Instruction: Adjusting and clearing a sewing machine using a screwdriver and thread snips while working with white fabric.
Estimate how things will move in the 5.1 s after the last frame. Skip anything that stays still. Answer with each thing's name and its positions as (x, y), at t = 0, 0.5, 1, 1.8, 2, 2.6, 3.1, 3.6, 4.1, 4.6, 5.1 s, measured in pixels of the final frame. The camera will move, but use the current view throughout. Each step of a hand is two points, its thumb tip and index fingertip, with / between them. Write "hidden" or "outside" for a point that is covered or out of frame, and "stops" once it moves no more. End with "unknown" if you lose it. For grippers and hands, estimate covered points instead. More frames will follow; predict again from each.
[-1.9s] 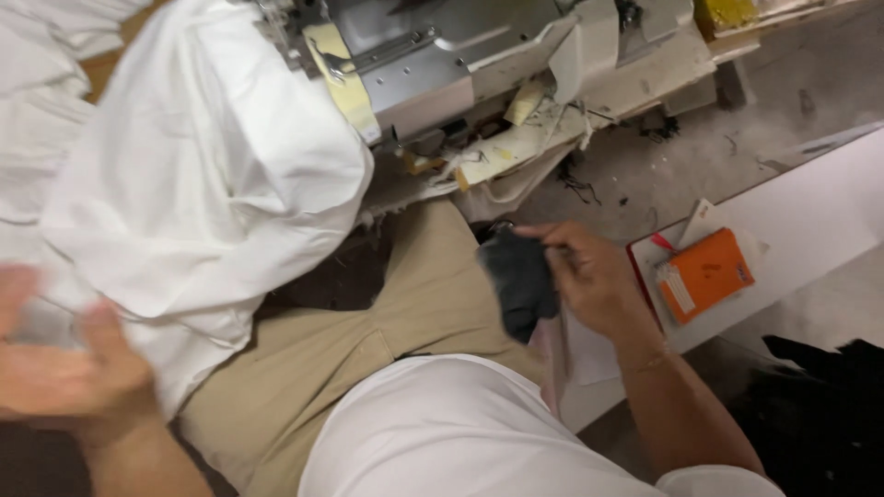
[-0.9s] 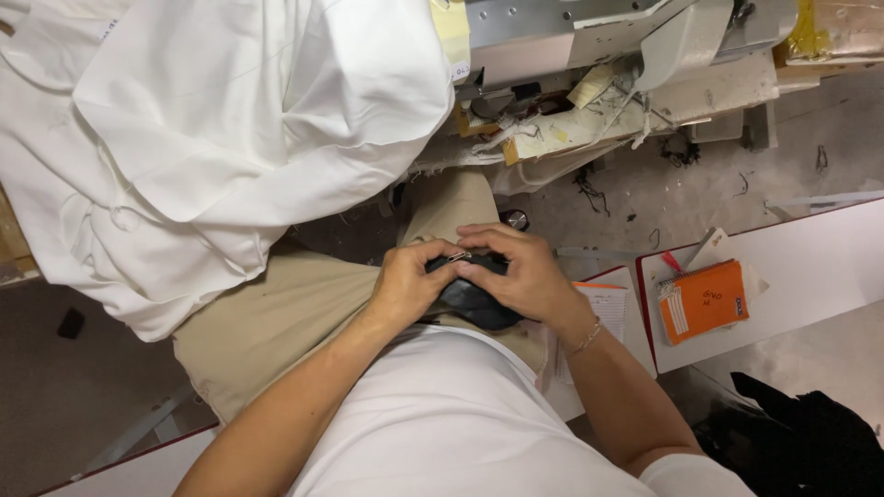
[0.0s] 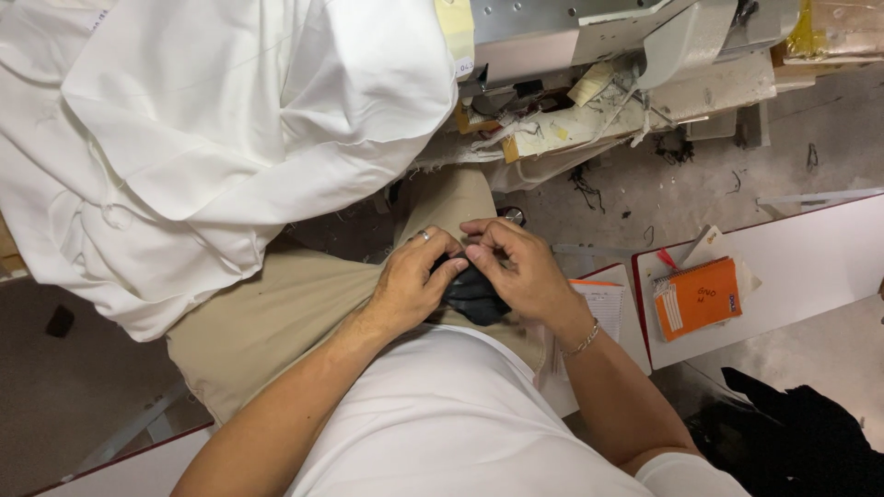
black zippered pouch: (472, 293) (481, 294) (477, 287) (465, 285) (477, 293) (62, 149) outside stops
yellow-handled screwdriver: hidden hidden hidden (473, 281) (488, 286) (604, 289) (514, 146) (479, 124) (477, 110) (471, 123) (472, 118)
left hand: (463, 263)/(458, 261) (475, 271)/(464, 270) (476, 276)/(464, 265) (471, 310)/(477, 255) (465, 307)/(469, 276) outside (142, 214)/(74, 174) (479, 146)/(490, 175) (482, 163)/(484, 192) (474, 172)/(477, 201) (496, 158)/(492, 208)
right hand: (468, 250)/(483, 262) (482, 259)/(499, 280) (495, 291)/(492, 282) (477, 291)/(484, 276) (503, 291)/(506, 295) (613, 265)/(583, 255) (516, 145)/(514, 122) (477, 87)/(484, 73) (475, 83)/(476, 69) (472, 90)/(464, 69) (468, 92)/(462, 59)

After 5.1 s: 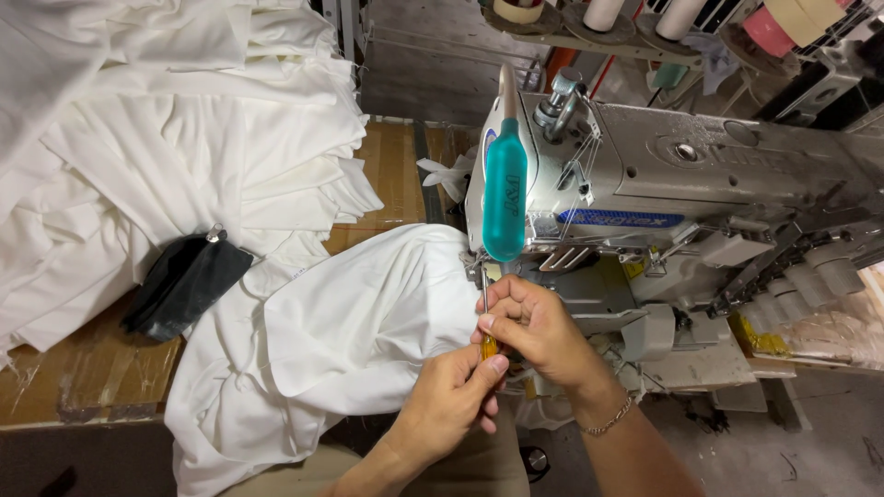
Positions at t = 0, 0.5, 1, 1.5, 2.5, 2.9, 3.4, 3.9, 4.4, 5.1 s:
yellow-handled screwdriver: (488, 340) (488, 333) (482, 333) (481, 327) (484, 322) (485, 321) stops
left hand: (501, 362)/(498, 393) (490, 355)/(519, 368) (479, 349)/(503, 347) (477, 343)/(502, 341) (485, 345)/(507, 339) (498, 350)/(503, 344) (502, 341)/(498, 335) (496, 334)/(500, 324) stops
right hand: (486, 327)/(484, 312) (511, 280)/(503, 275) (484, 272)/(494, 283) (482, 273)/(489, 275) (481, 268)/(499, 285) (482, 269)/(492, 278) (485, 266)/(488, 273) (500, 272)/(497, 270) (499, 269)/(502, 260) (487, 270)/(517, 307)

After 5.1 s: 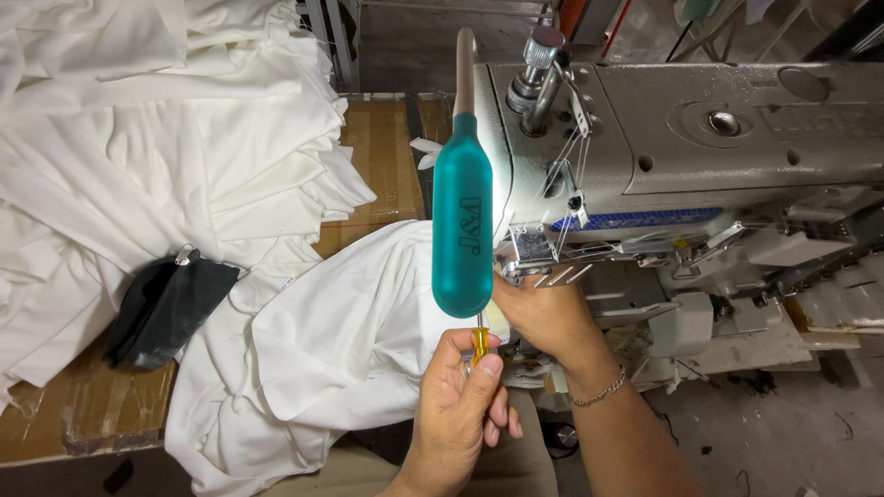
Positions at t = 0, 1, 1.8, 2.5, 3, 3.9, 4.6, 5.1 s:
yellow-handled screwdriver: (479, 340) (478, 339) (473, 352) (476, 330) (476, 363) (461, 461) (454, 455) (454, 457)
left hand: (493, 360)/(497, 343) (496, 361)/(495, 341) (484, 362)/(474, 314) (473, 350)/(475, 300) (472, 335)/(481, 310) (447, 480)/(456, 472) (440, 466)/(453, 464) (441, 469)/(453, 467)
right hand: (483, 275)/(520, 317) (484, 272)/(503, 296) (486, 277)/(506, 293) (481, 282)/(484, 271) (480, 284)/(481, 277) (491, 289)/(492, 276) (485, 287)/(487, 295) (483, 296)/(486, 291)

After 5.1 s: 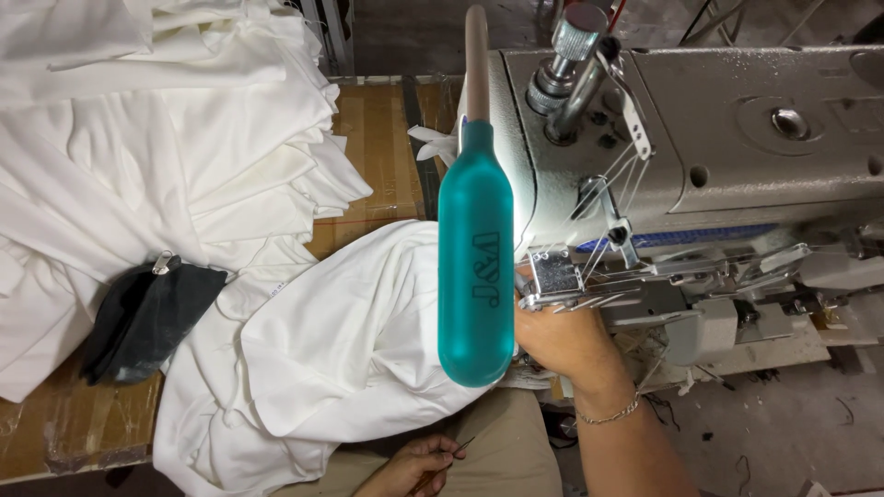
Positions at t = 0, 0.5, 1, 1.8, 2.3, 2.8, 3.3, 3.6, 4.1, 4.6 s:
yellow-handled screwdriver: (460, 447) (460, 448) (464, 423) (480, 339) (478, 337) (480, 333) (476, 325) (474, 340) (468, 363) (470, 362)
left hand: (447, 459)/(459, 457) (447, 460)/(459, 458) outside/(510, 492) (484, 362)/(489, 343) (484, 359)/(488, 339) (483, 353)/(490, 333) (483, 350)/(482, 322) (479, 349)/(476, 311) (486, 347)/(469, 302) (466, 357)/(475, 321)
right hand: (495, 291)/(498, 285) (500, 284)/(508, 300) (499, 277)/(499, 267) (494, 314)/(489, 300) (494, 311)/(486, 294) (494, 309)/(491, 296) (495, 302)/(490, 290) (485, 302)/(483, 302) (484, 305)/(481, 293) (484, 294)/(483, 283)

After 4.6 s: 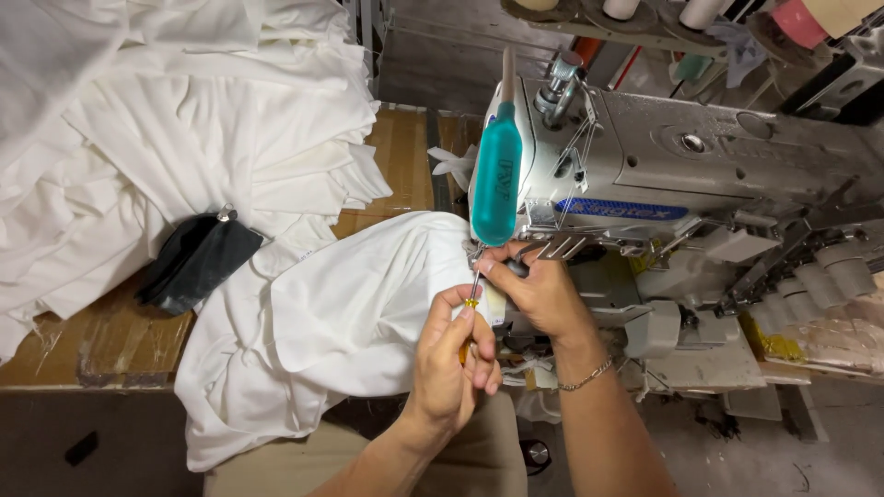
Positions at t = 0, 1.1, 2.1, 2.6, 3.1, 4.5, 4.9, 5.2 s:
black zippered pouch: (197, 262) (197, 262) (213, 257) (205, 272) (228, 268) (379, 480) (409, 493) (452, 465)
yellow-handled screwdriver: (468, 315) (469, 287) hidden hidden hidden hidden hidden hidden
left hand: (466, 308)/(475, 287) (469, 297)/(479, 267) (201, 271)/(195, 251) (203, 302)/(191, 285) (220, 241)/(201, 239) (362, 484)/(361, 488) (391, 470)/(388, 471) (434, 468)/(431, 467)
right hand: (483, 271)/(483, 265) (488, 270)/(490, 262) (487, 271)/(488, 262) (491, 274)/(493, 269) (507, 269)/(513, 264) outside/(362, 496) (404, 486)/(430, 459) (452, 490)/(467, 492)

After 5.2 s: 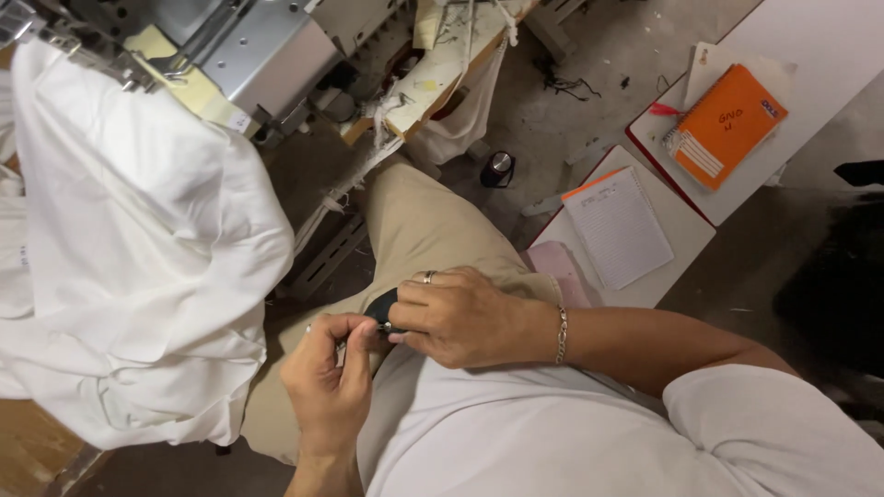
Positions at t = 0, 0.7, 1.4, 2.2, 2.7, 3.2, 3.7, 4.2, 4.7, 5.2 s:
black zippered pouch: (385, 309) (456, 247) (473, 137) hidden hidden hidden hidden hidden hidden hidden
red and black thread snips: hidden hidden outside outside outside (290, 33) (280, 128) (305, 104) (241, 143) (246, 89)
left hand: (370, 328)/(367, 329) (363, 255)/(366, 262) (452, 182)/(453, 187) (272, 477)/(348, 417) outside (77, 174)/(79, 184) (163, 233)/(115, 218) (84, 144)/(68, 150) (129, 171)/(120, 196) (111, 172)/(109, 197)
right hand: (396, 334)/(410, 324) (487, 240)/(507, 252) (497, 85)/(496, 103) outside outside (334, 56)/(282, 25) (248, 170)/(247, 178) (274, 135)/(277, 137) (230, 168)/(242, 149) (228, 108)/(248, 120)

